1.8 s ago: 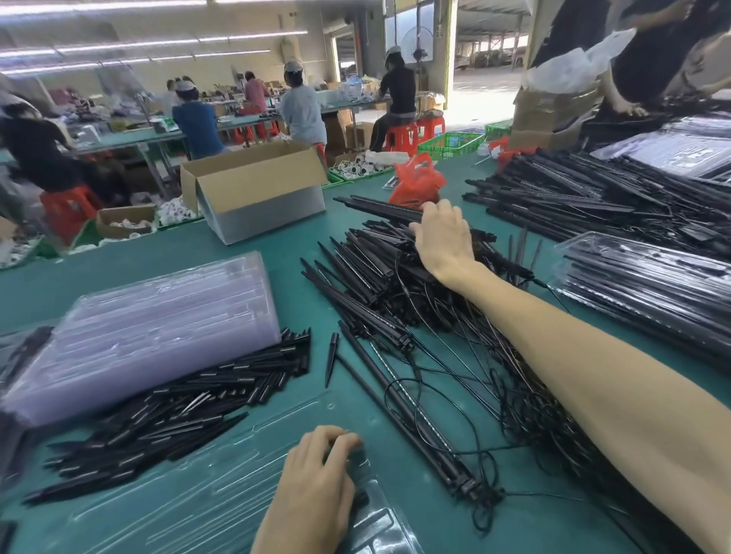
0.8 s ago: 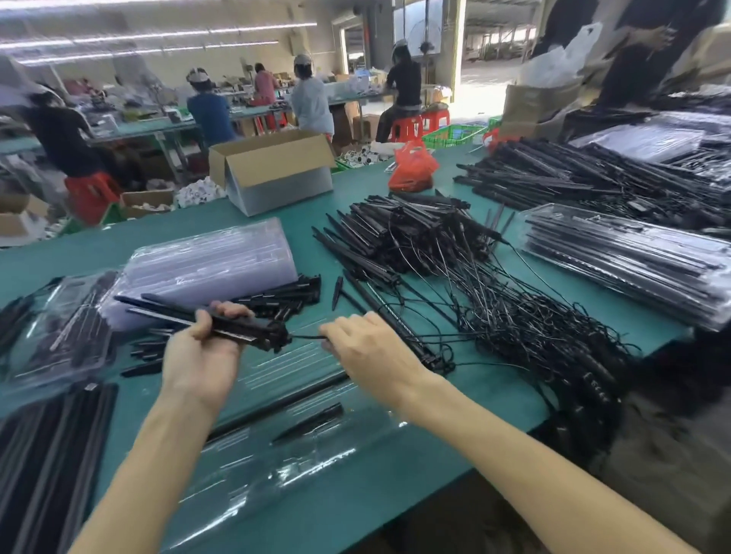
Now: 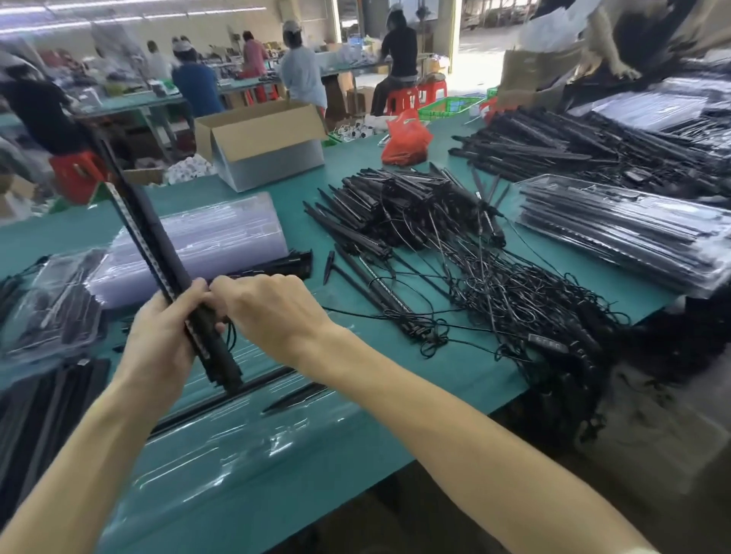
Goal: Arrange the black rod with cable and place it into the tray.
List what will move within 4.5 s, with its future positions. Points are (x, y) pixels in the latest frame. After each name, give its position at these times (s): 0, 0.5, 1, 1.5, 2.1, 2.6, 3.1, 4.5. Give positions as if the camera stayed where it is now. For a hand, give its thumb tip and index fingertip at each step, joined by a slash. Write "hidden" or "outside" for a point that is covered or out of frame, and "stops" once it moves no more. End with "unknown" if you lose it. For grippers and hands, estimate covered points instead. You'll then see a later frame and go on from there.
black folded rod assembly with cable: (169, 268) (126, 302) (86, 308) (110, 298) (117, 300) (41, 329) (141, 302) (158, 314)
left hand: (208, 281)/(212, 287) (156, 294)/(151, 305) (113, 288)/(111, 304) (162, 288)/(183, 289) (168, 292)/(183, 300) (92, 303)/(100, 316) (193, 302)/(198, 311) (194, 301)/(223, 306)
right hand: (215, 301)/(229, 294) (264, 313)/(286, 319) (267, 297)/(269, 300) (187, 300)/(192, 301) (202, 339)/(212, 350) (325, 338)/(307, 340) (231, 300)/(218, 301) (223, 289)/(221, 290)

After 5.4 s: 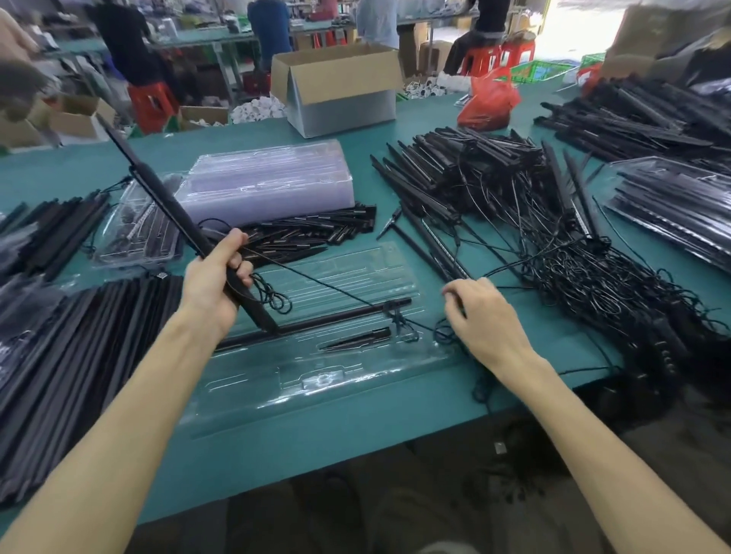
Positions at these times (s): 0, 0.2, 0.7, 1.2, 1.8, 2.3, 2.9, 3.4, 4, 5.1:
black folded rod assembly with cable: (194, 234) (185, 237) (149, 211) (228, 241) (256, 202) (305, 285) (306, 313) (289, 283) (127, 214) (299, 295)
left hand: (244, 232)/(247, 239) (231, 228)/(235, 236) (201, 201)/(201, 214) (268, 237)/(270, 250) (280, 239)/(271, 257) (281, 295)/(275, 280) (256, 324)/(273, 276) (275, 303)/(264, 303) (166, 215)/(204, 227) (290, 283)/(312, 288)
right hand: (449, 296)/(446, 292) (457, 291)/(451, 289) (402, 310)/(410, 314) (325, 272)/(323, 276) (390, 225)/(384, 220) (340, 302)/(359, 287) (343, 266)/(339, 250) (370, 254)/(370, 229) (402, 295)/(370, 253) (312, 300)/(327, 296)

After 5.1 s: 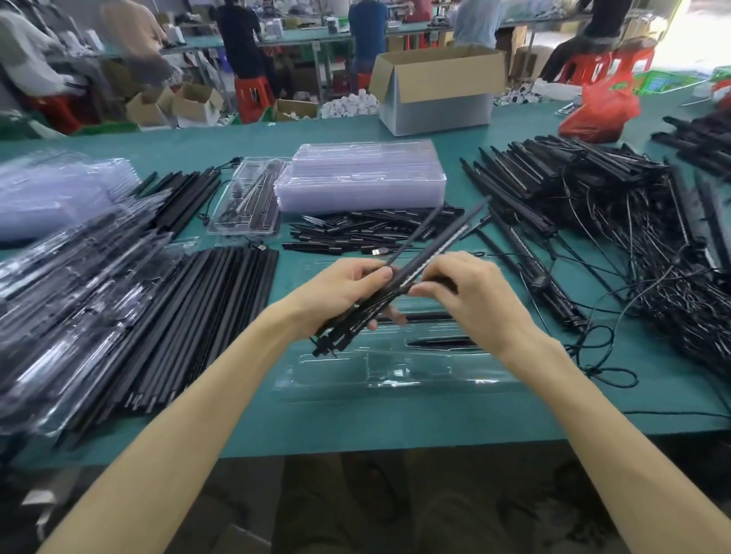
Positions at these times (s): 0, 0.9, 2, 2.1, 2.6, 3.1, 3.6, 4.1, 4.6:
black folded rod assembly with cable: (400, 282) (363, 309) (397, 322) (400, 329) (403, 323) (405, 324) (407, 325) (386, 325) (381, 326)
left hand: (394, 270)/(411, 278) (349, 317)/(347, 327) (366, 324)/(367, 321) (367, 329)/(368, 325) (376, 328)/(375, 317) (375, 328)/(379, 313) (373, 329)/(383, 317) (312, 319)/(317, 317) (312, 322)/(314, 320)
right hand: (412, 289)/(426, 287) (524, 249)/(521, 248) (524, 280)/(520, 275) (523, 279)/(520, 275) (523, 281)/(517, 280) (511, 319)/(486, 282) (454, 320)/(451, 318) (451, 313)/(446, 314) (451, 313)/(449, 309)

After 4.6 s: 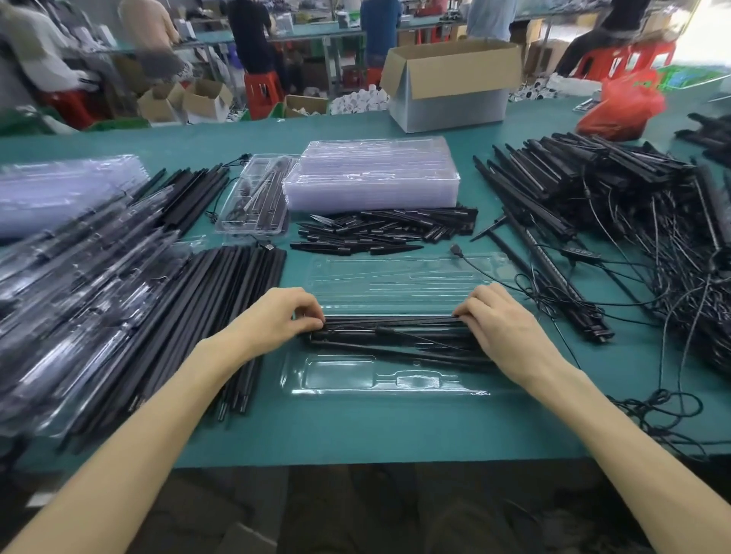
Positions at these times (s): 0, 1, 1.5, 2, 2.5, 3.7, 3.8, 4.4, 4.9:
black folded rod assembly with cable: (391, 331) (388, 317) (389, 332) (392, 332) (392, 334) (408, 337) (407, 337) stops
left hand: (319, 326)/(322, 323) (321, 290)/(324, 290) (326, 332)/(323, 327) (326, 329)/(324, 322) (323, 327)/(325, 319) (440, 352)/(433, 325) stops
right hand: (464, 320)/(462, 316) (471, 307)/(467, 303) (463, 324)/(462, 322) (464, 331)/(458, 323) (475, 323)/(460, 320) (507, 330)/(517, 330) (513, 325)/(522, 328) (510, 343)/(505, 348) (557, 269)/(552, 254)

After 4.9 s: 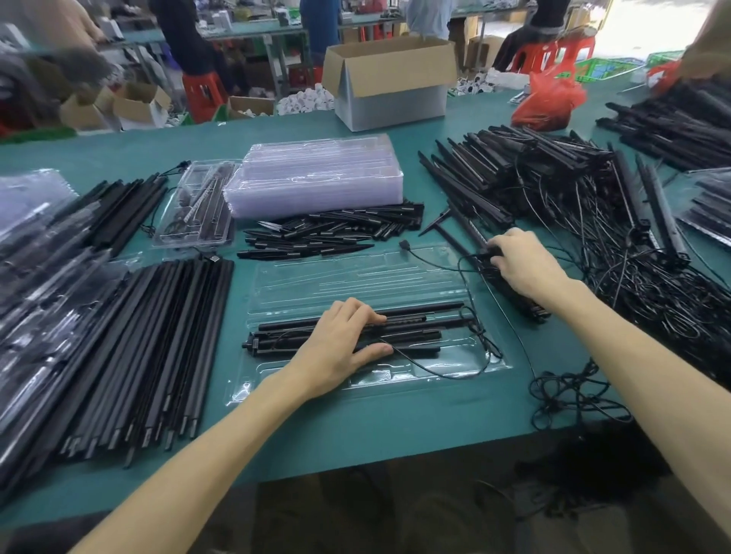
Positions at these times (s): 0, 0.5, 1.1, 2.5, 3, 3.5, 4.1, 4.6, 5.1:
left hand: (392, 345)/(382, 321) (392, 344)/(382, 321) (391, 345)/(380, 316) (309, 340)/(312, 338) (361, 362)/(358, 360) (349, 371)/(347, 375) (357, 348)/(353, 372) (340, 324)/(339, 373) (325, 343)/(310, 384)
right hand: (497, 258)/(492, 243) (546, 155)/(561, 143) (423, 301)/(403, 292) (403, 366)/(407, 365) (351, 384)/(353, 339) (438, 289)/(444, 285) (374, 242)/(372, 210) (356, 333)/(360, 328) (381, 368)/(381, 359)

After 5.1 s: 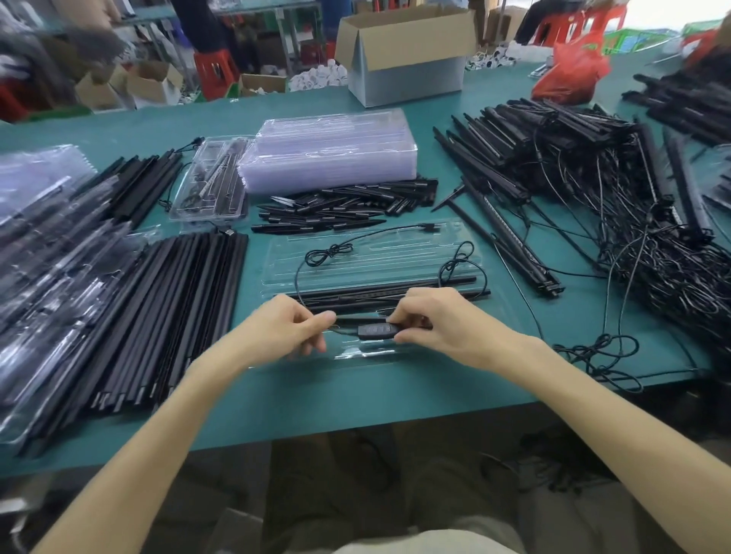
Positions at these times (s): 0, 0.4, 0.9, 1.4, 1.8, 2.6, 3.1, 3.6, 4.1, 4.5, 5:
left hand: (338, 311)/(323, 349) (387, 343)/(384, 333) (400, 341)/(399, 328) (394, 340)/(399, 325) (395, 336)/(392, 333) (407, 297)/(410, 286) (382, 300)/(390, 298) (373, 292)/(385, 290) (366, 295)/(384, 287) (370, 300)/(386, 290) (369, 303)/(370, 298)
right hand: (393, 336)/(393, 327) (400, 336)/(388, 327) (443, 277)/(435, 266) (447, 290)/(451, 282) (448, 290)/(452, 285) (479, 344)/(480, 340) (515, 331)/(508, 308) (507, 336)/(504, 295) (532, 305)/(523, 279) (512, 320)/(509, 302) (479, 299)/(484, 296)

